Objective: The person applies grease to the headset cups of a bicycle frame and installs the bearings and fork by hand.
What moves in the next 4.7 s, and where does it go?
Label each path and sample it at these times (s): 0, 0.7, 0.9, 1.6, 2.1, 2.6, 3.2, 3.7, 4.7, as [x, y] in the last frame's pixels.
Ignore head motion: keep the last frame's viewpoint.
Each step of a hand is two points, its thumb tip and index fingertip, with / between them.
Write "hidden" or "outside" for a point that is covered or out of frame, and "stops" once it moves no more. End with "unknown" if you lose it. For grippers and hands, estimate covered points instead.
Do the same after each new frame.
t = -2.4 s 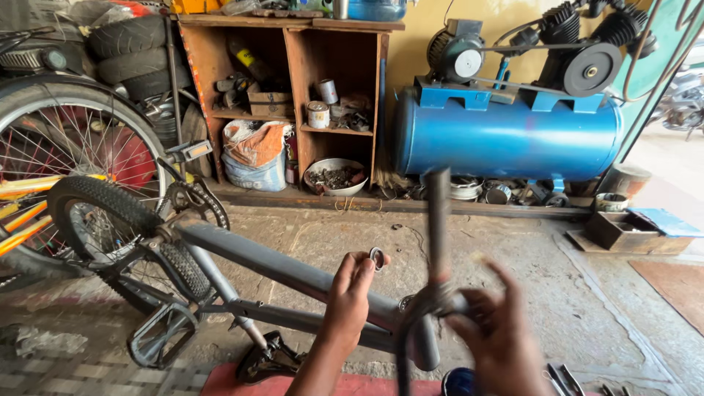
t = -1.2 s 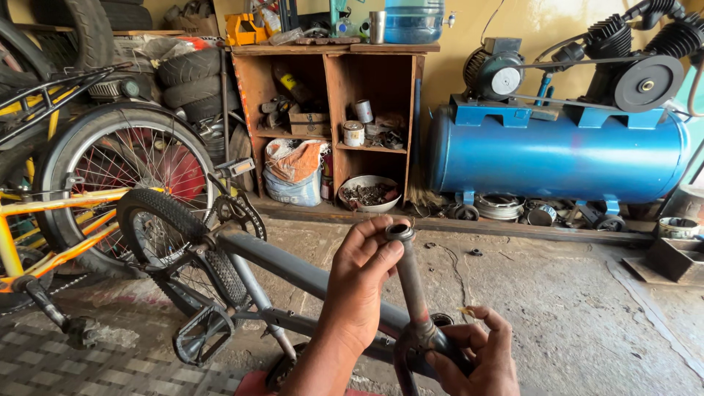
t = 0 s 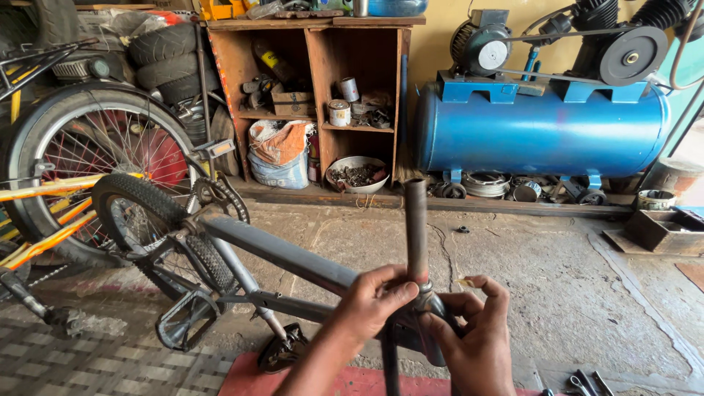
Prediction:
dark metal bicycle fork: [420, 303] [421, 299] [419, 297] [416, 295] [416, 294] [426, 298] [423, 294] [386, 281] [384, 266]
small metal bearing ring: [419, 286] [421, 280] [419, 279] [416, 278] [417, 277] [424, 283] [420, 281] [388, 268] [384, 257]
left hand: [418, 289]/[424, 281] [414, 311]/[408, 291] [411, 309]/[407, 296] [410, 308]/[405, 299] [410, 309]/[406, 297] [392, 272]/[405, 258] [395, 267]/[409, 266] [384, 255]/[393, 255] [392, 215]/[385, 219]
right hand: [428, 319]/[469, 284] [430, 313]/[471, 276] [440, 307]/[451, 270] [432, 300]/[441, 258] [430, 320]/[431, 284] [446, 315]/[471, 263] [449, 304]/[461, 249] [421, 277]/[424, 236] [404, 292]/[400, 243]

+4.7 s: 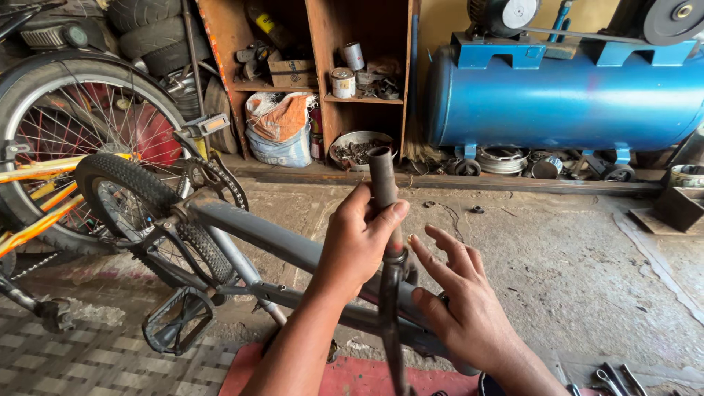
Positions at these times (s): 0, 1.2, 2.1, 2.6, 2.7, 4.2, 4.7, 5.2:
dark metal bicycle fork: [395, 267] [396, 261] [395, 261] [393, 259] [390, 259] [396, 270] [398, 193] [184, 117]
small metal bearing ring: [395, 256] [395, 251] [395, 250] [393, 246] [392, 247] [397, 259] [397, 177] [371, 244]
left hand: [406, 206]/[397, 211] [402, 196]/[387, 202] [411, 193]/[387, 188] [409, 190]/[395, 194] [409, 193]/[399, 196] [412, 175]/[415, 194] [420, 24]/[411, 38] outside
right hand: [418, 296]/[413, 238] [424, 279]/[409, 238] [404, 290]/[414, 239] [424, 278]/[429, 234] [430, 272]/[437, 225] [450, 248]/[444, 222] [453, 315]/[494, 270] [457, 306]/[486, 262]

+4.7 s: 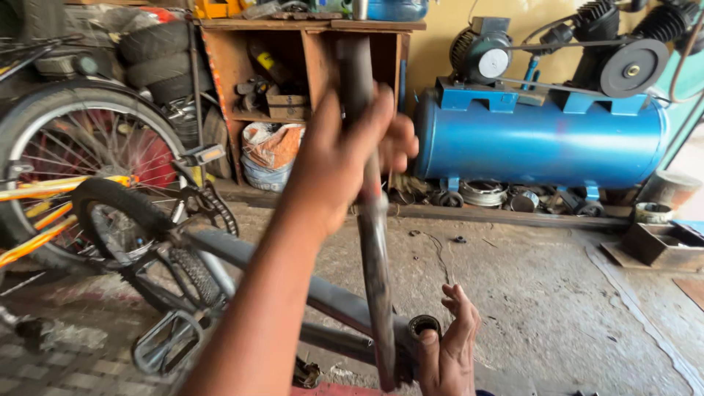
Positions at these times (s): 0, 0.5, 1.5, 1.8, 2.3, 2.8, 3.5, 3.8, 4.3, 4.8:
dark metal bicycle fork: [373, 215] [214, 155] [331, 335] [334, 340] [341, 336] [341, 338] [333, 344] [327, 344] [333, 344] [333, 343]
small metal bearing ring: [372, 202] [354, 258] [332, 325] [336, 330] [343, 328] [343, 330] hidden hidden hidden [337, 333]
left hand: [386, 94]/[382, 100] outside/[183, 47] [353, 272]/[340, 275] [355, 276]/[339, 287] [361, 280]/[345, 286] stops
right hand: [426, 325]/[461, 286] [431, 319]/[457, 280] [488, 362]/[514, 349] outside outside outside/[419, 383] [359, 372]/[346, 336] [350, 366]/[327, 334] [350, 381]/[368, 319] [352, 377]/[367, 327]

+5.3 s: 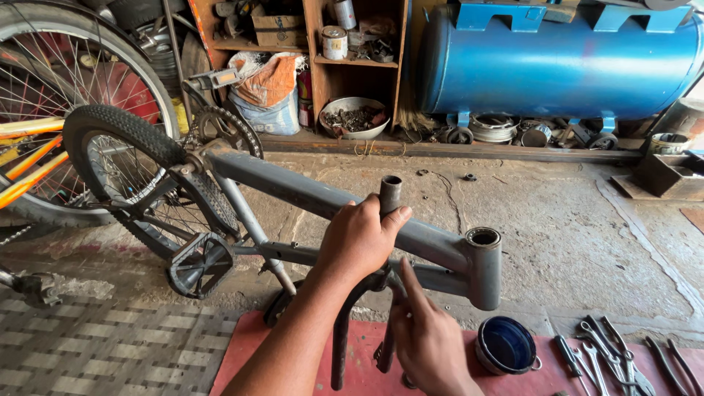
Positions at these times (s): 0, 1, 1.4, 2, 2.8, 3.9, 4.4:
dark metal bicycle fork: [377, 279] [381, 282] [362, 282] [450, 251] [637, 109] [490, 144] [464, 208]
small metal bearing ring: [384, 270] [384, 270] [363, 270] [439, 232] [593, 144] [482, 180] [477, 201]
left hand: [409, 210]/[383, 216] [407, 209]/[384, 220] [388, 202]/[369, 215] [373, 207]/[370, 202] [408, 256]/[398, 223] [407, 258]/[399, 220] [398, 251]/[400, 216]
right hand: [397, 313]/[404, 261] [434, 331]/[434, 277] [385, 330]/[401, 281] [493, 285]/[499, 276] outside/[679, 69] [531, 137]/[518, 134] [490, 213]/[499, 220]

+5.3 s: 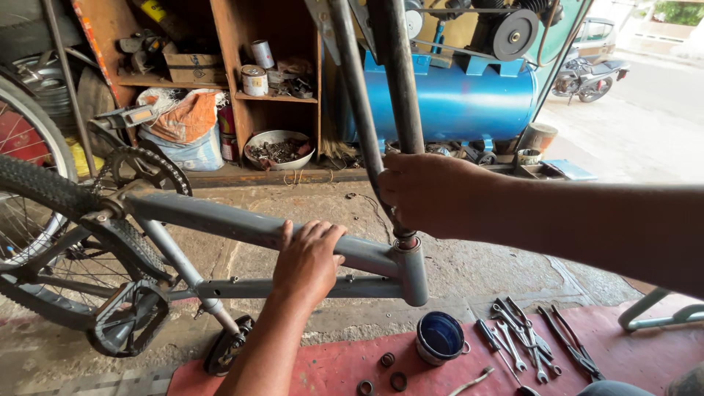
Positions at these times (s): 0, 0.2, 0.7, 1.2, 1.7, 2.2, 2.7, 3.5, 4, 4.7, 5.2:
dark metal bicycle fork: [405, 218] [400, 219] [405, 214] [430, 214] [427, 225] [414, 232] [414, 227] [436, 227] [446, 198] [404, 276] [354, 326]
gray bicycle frame with rear wheel: [215, 222] [215, 222] [215, 222] [215, 222] [215, 222] [219, 235] [226, 233] [276, 241] [264, 227] [250, 203] [250, 199]
small metal bearing ring: [405, 233] [399, 234] [406, 231] [421, 228] hidden hidden hidden hidden hidden hidden hidden
left hand: [343, 258]/[343, 230] [368, 255]/[341, 221] [403, 206]/[370, 185] [408, 214]/[391, 213] [418, 229]/[408, 230] [420, 253]/[397, 223] [275, 256]/[250, 280] [321, 236]/[326, 239] [305, 207]/[294, 222] [321, 193]/[320, 193] [306, 221]/[310, 215]
right hand: [429, 217]/[433, 216] [425, 215]/[419, 211] [426, 212]/[409, 206] [399, 275]/[409, 251] [397, 271]/[404, 251] [398, 277]/[407, 237] [385, 246]/[402, 212] [411, 214]/[417, 220] [427, 198]/[424, 215] [380, 289]/[377, 290] [336, 345]/[330, 340]

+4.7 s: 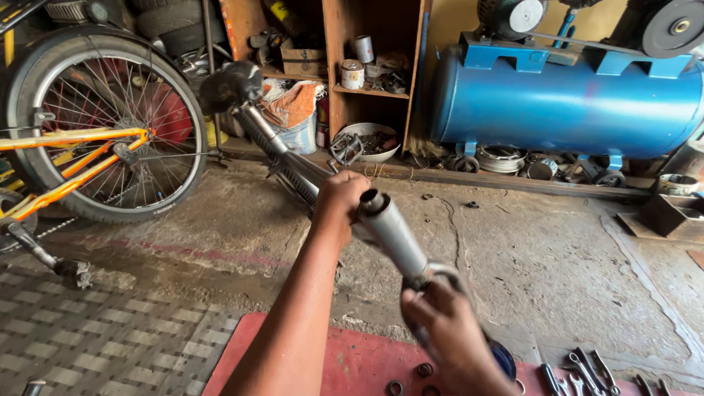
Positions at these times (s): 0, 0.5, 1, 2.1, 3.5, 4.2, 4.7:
dark metal bicycle fork: [425, 284] [369, 319] [354, 336] [354, 309] stops
gray bicycle frame with rear wheel: [313, 185] [317, 182] [318, 196] [335, 202] [354, 206] [384, 208] [384, 208]
small metal bearing ring: [525, 381] [525, 381] [525, 381] [525, 381] [526, 375] [528, 379] [515, 284]
left hand: [369, 184]/[368, 184] [355, 209]/[362, 204] [334, 223]/[335, 222] [373, 289]/[343, 233] [365, 266]/[344, 221] [370, 241]/[337, 196] [446, 281]/[434, 275]
right hand: [405, 292]/[406, 292] [355, 332]/[353, 326] [339, 361]/[339, 346] [449, 376]/[451, 366] [521, 386]/[531, 378] [518, 378]/[534, 375] [506, 293]/[507, 290]

